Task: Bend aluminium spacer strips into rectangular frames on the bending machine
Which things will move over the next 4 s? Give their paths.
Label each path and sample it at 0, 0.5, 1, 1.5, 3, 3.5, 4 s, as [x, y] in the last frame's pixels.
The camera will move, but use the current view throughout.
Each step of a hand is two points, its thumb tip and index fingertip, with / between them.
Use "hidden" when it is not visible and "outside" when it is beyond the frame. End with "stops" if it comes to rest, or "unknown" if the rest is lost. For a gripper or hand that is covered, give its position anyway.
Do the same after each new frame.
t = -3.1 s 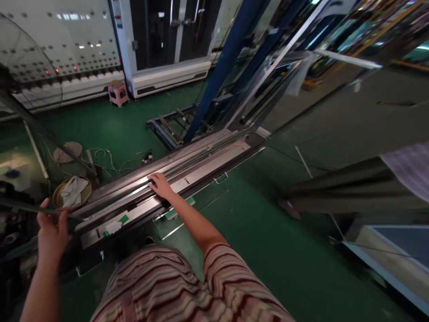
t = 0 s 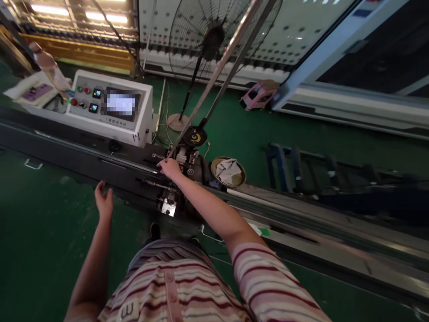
rectangular aluminium spacer frame: [168, 157] [208, 159] outside [391, 245] [361, 223] [314, 212] [228, 195]
left hand: [113, 188]/[103, 181] [148, 161]/[132, 154] [285, 188]/[256, 170] [310, 199]/[301, 177] unknown
right hand: [160, 164]/[157, 166] [195, 164]/[189, 167] outside outside [415, 229]/outside [320, 204]/[310, 206] [232, 187]/[225, 190]

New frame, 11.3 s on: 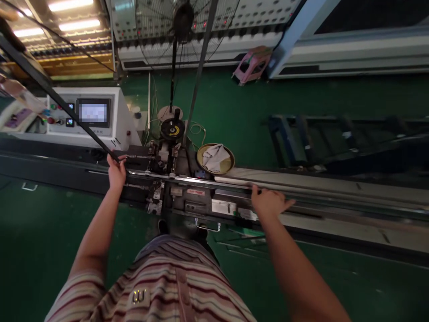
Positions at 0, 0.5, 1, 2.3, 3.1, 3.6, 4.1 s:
rectangular aluminium spacer frame: [204, 182] [316, 194] [296, 192] [125, 166] [229, 270] outside outside
right hand: [256, 189]/[263, 194] [335, 192]/[383, 201] [320, 172]/[308, 179] [119, 170]/[119, 173] [207, 288]/[204, 293] outside outside

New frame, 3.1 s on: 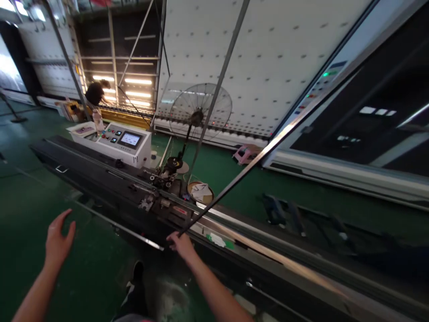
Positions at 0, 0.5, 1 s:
rectangular aluminium spacer frame: [188, 226] [113, 224] [82, 259]
left hand: [78, 224]/[72, 210] outside outside/[12, 242]
right hand: [171, 236]/[168, 240] outside [182, 291]/[180, 265]

